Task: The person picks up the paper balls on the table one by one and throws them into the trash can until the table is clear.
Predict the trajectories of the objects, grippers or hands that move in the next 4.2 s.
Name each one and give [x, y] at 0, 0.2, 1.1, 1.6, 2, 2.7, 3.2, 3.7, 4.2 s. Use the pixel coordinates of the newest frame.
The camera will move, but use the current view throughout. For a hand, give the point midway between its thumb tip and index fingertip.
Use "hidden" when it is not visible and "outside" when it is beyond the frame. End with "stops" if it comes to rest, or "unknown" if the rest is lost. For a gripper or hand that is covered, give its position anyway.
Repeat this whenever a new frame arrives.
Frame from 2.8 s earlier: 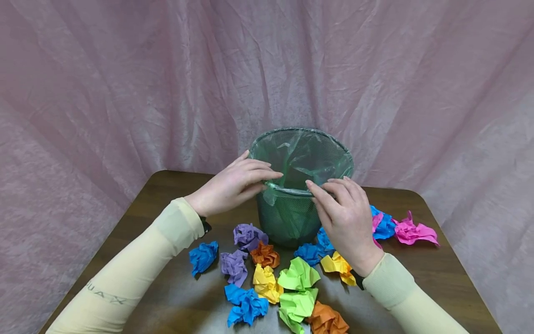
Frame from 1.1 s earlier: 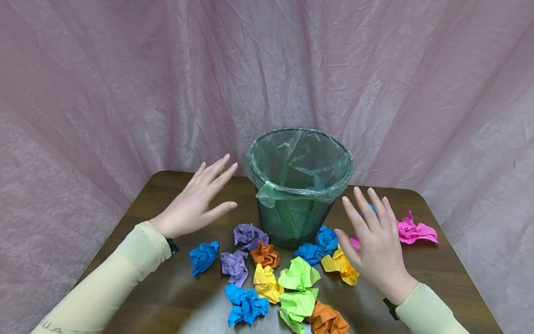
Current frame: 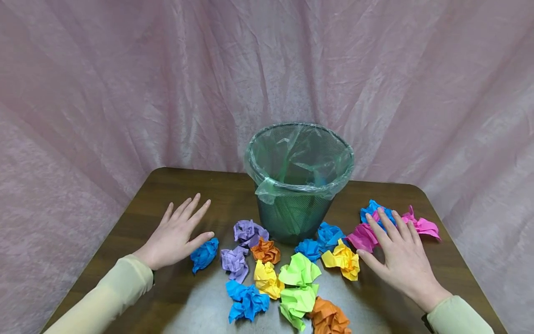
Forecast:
pink crumpled paper ball: [421, 225] [421, 225] [421, 225] [421, 225] [421, 225] [400, 228] [396, 229] [400, 231] [410, 224]
right hand: [360, 233] [361, 233] [398, 219] [399, 223] [396, 223] [391, 229] [392, 233] [400, 232] [413, 225]

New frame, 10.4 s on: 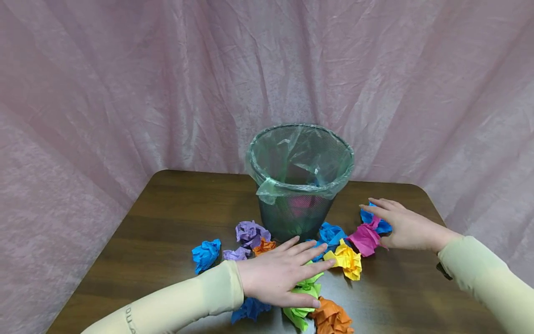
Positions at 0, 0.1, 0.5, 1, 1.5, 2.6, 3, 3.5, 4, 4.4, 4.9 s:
pink crumpled paper ball: [365, 238] [365, 238] [365, 238] [361, 242] [360, 240] [364, 233] [369, 228] [378, 220] [387, 207] [390, 197] [389, 176]
left hand: [323, 281] [327, 281] [337, 277] [353, 276] stops
right hand: [365, 224] [362, 230] [355, 242] [350, 244] [350, 242] [357, 238] [363, 231] [372, 222] [382, 208] [384, 198] [384, 177]

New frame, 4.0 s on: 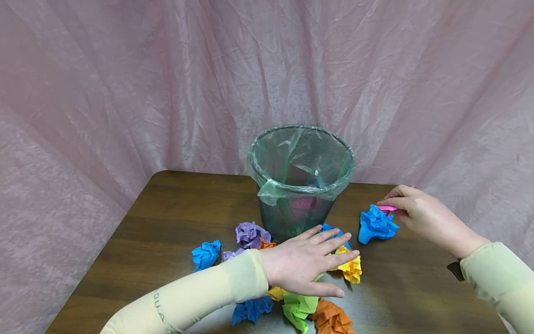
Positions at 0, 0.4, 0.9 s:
pink crumpled paper ball: [387, 209] [390, 199] [390, 178]
right hand: [382, 210] [384, 199] [385, 179]

